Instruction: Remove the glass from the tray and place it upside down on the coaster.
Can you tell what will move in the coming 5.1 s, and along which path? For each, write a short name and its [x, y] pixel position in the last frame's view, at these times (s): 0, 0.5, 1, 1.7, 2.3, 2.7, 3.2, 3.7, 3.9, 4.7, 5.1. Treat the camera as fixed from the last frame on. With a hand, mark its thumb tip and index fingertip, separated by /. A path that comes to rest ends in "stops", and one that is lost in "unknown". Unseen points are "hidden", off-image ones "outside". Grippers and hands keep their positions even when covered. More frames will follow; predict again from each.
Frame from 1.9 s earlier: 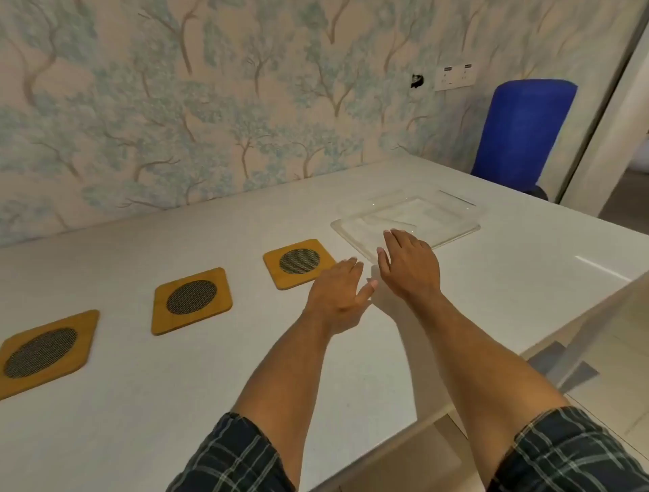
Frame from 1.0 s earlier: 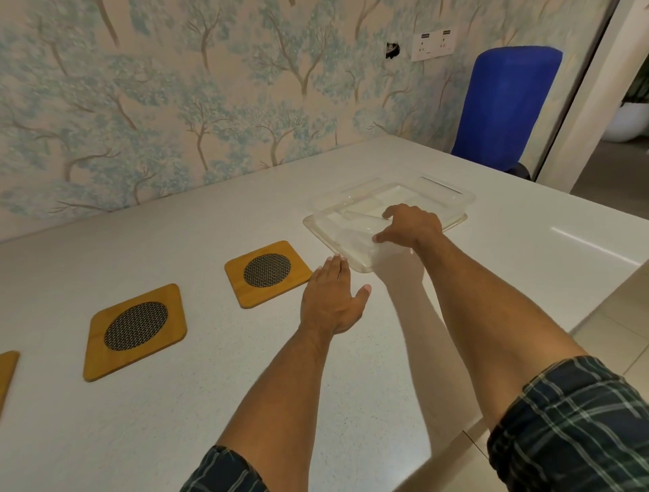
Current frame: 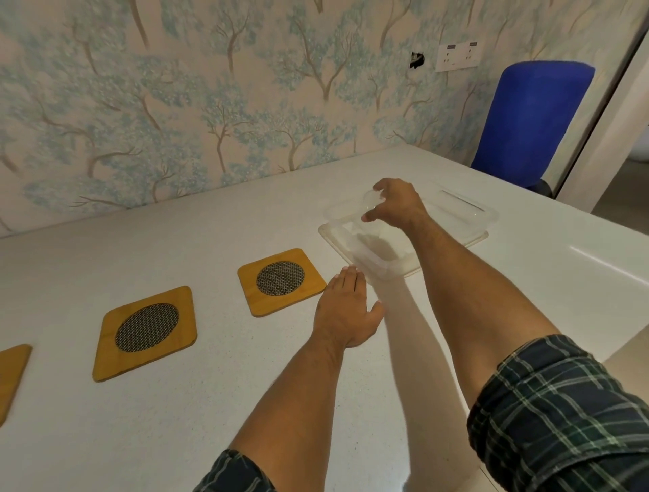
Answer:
clear glass mug: [371, 212] [357, 212] stops
clear glass mug: [418, 228] [418, 228] [418, 228] [400, 216] [389, 205] [395, 200] stops
clear glass mug: [458, 207] [458, 207] [458, 207] [458, 207] [458, 207] [458, 207] [458, 207] [458, 207] [458, 212] [447, 203] [437, 198]
right hand: [360, 219]/[376, 189] [343, 212]/[357, 186] [389, 219]/[376, 196] [392, 223]/[384, 204] [377, 211]/[394, 187] [383, 196]/[412, 184] [405, 209]/[425, 176] [437, 215]/[453, 201] [440, 219]/[457, 206] [432, 205]/[453, 186] [430, 189]/[446, 175]

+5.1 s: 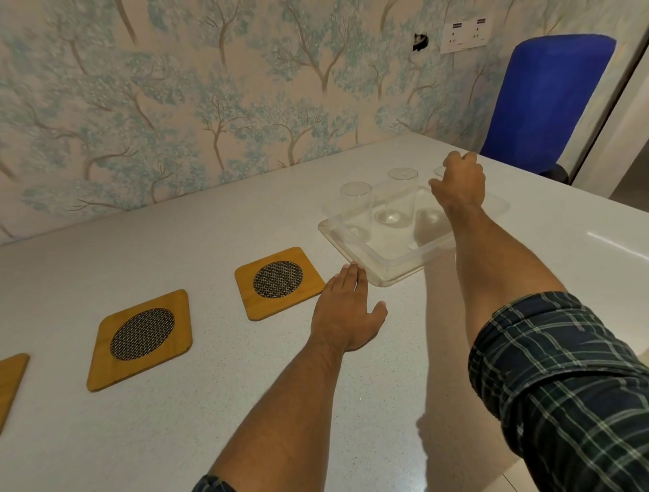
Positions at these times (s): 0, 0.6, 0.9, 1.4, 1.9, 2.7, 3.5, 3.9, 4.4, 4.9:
clear glass mug: [356, 209] [356, 209] [356, 209] [356, 209] [356, 209] [356, 209] [354, 207] [353, 208] [320, 194] [268, 210]
clear glass mug: [442, 190] [439, 190] [434, 190] [437, 185] [435, 183] [433, 183] [424, 193] stops
left hand: [380, 300]/[359, 265] [380, 299]/[359, 265] [376, 299]/[356, 265] [381, 300]/[359, 266] [380, 299]/[360, 264] [380, 299]/[358, 265] [381, 301]/[358, 265] [379, 299]/[358, 266] [356, 319]/[331, 287] [285, 331]/[258, 293]
right hand: [435, 180]/[451, 164] [434, 183]/[463, 170] [437, 181]/[454, 166] [439, 183]/[452, 162] [424, 188]/[448, 160] [434, 175]/[452, 151] [336, 206]/[353, 181] [340, 210]/[350, 182] [311, 192]/[323, 154] [249, 210]/[260, 169]

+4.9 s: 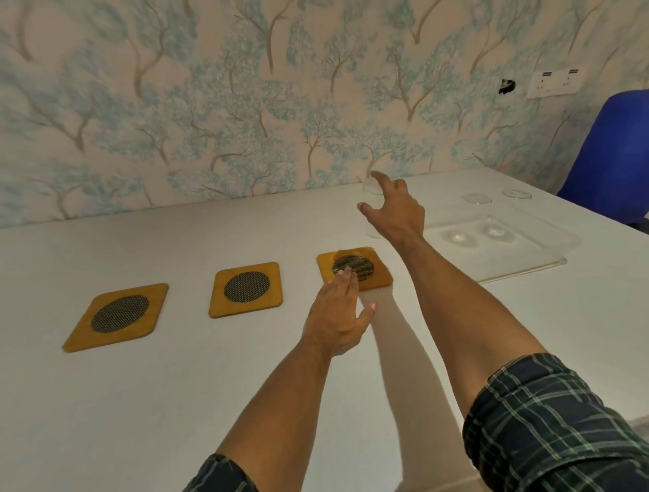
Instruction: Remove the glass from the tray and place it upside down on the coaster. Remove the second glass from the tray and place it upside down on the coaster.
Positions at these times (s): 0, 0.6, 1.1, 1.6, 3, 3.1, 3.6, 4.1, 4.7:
clear glass mug: [377, 206] [254, 249] [166, 269] [131, 281] [130, 288] stops
left hand: [371, 302]/[351, 271] [249, 320]/[227, 291] [166, 346]/[135, 325] [149, 355]/[108, 342] [154, 354]/[125, 337] [163, 351]/[139, 330] [269, 318]/[247, 289] [384, 308]/[363, 275] [458, 301]/[431, 269]
right hand: [361, 204]/[374, 175] [231, 247]/[243, 213] [140, 279]/[157, 236] [104, 287]/[128, 247] [156, 282]/[172, 259] [179, 282]/[190, 262] [266, 271]/[278, 255] [377, 250]/[391, 234] [460, 232]/[477, 214]

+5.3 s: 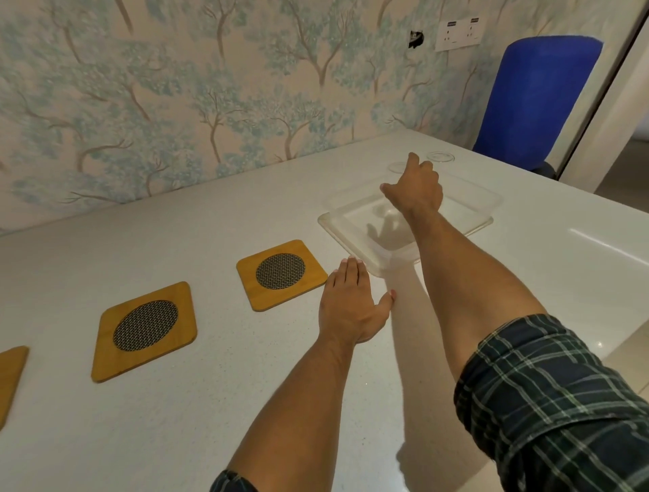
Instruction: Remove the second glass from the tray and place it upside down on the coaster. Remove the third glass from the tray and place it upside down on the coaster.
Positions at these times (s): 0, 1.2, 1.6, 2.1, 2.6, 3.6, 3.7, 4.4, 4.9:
clear glass mug: [399, 186] [397, 192] [392, 178] [271, 208] [135, 283] [125, 303] stops
left hand: [391, 289]/[356, 258] [392, 289]/[357, 258] [382, 294]/[360, 266] [265, 325]/[249, 292] [132, 410]/[109, 370] [127, 413]/[108, 384] [129, 414]/[110, 386] [247, 360]/[219, 317] [346, 324]/[319, 282]
right hand: [385, 186]/[414, 158] [386, 194]/[411, 169] [378, 182]/[402, 147] [245, 214]/[272, 174] [104, 289]/[132, 238] [93, 311]/[118, 257] [93, 318]/[123, 250] [237, 257]/[258, 225] [351, 230]/[373, 209]

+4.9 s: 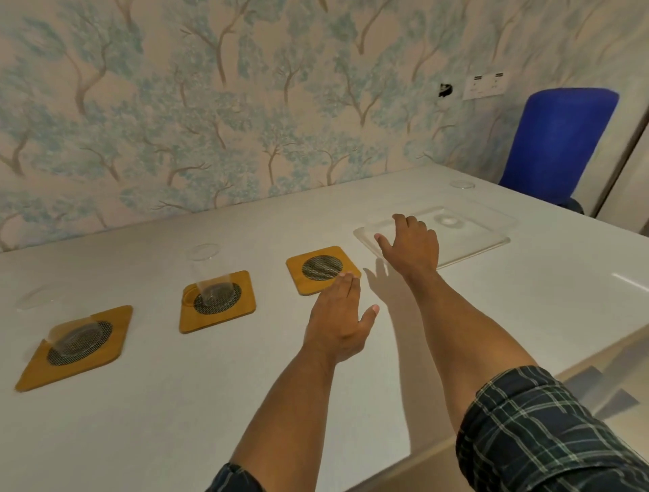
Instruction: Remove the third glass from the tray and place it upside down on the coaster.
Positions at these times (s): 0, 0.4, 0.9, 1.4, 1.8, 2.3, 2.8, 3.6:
clear glass mug: [457, 202] [457, 202] [457, 202] [457, 202] [452, 200] [439, 205] [381, 204] [316, 247]
left hand: [376, 303]/[355, 272] [412, 290]/[387, 262] [415, 275]/[387, 254] [416, 276]/[386, 254] [416, 276]/[386, 254] [415, 275]/[386, 255] [402, 289]/[383, 270] [298, 318]/[279, 297]
right hand: [383, 235]/[402, 220] [424, 227]/[447, 211] [448, 213]/[475, 190] [442, 201]/[461, 183] [442, 204]/[456, 182] [430, 208]/[444, 184] [365, 203]/[382, 176] [302, 241]/[318, 220]

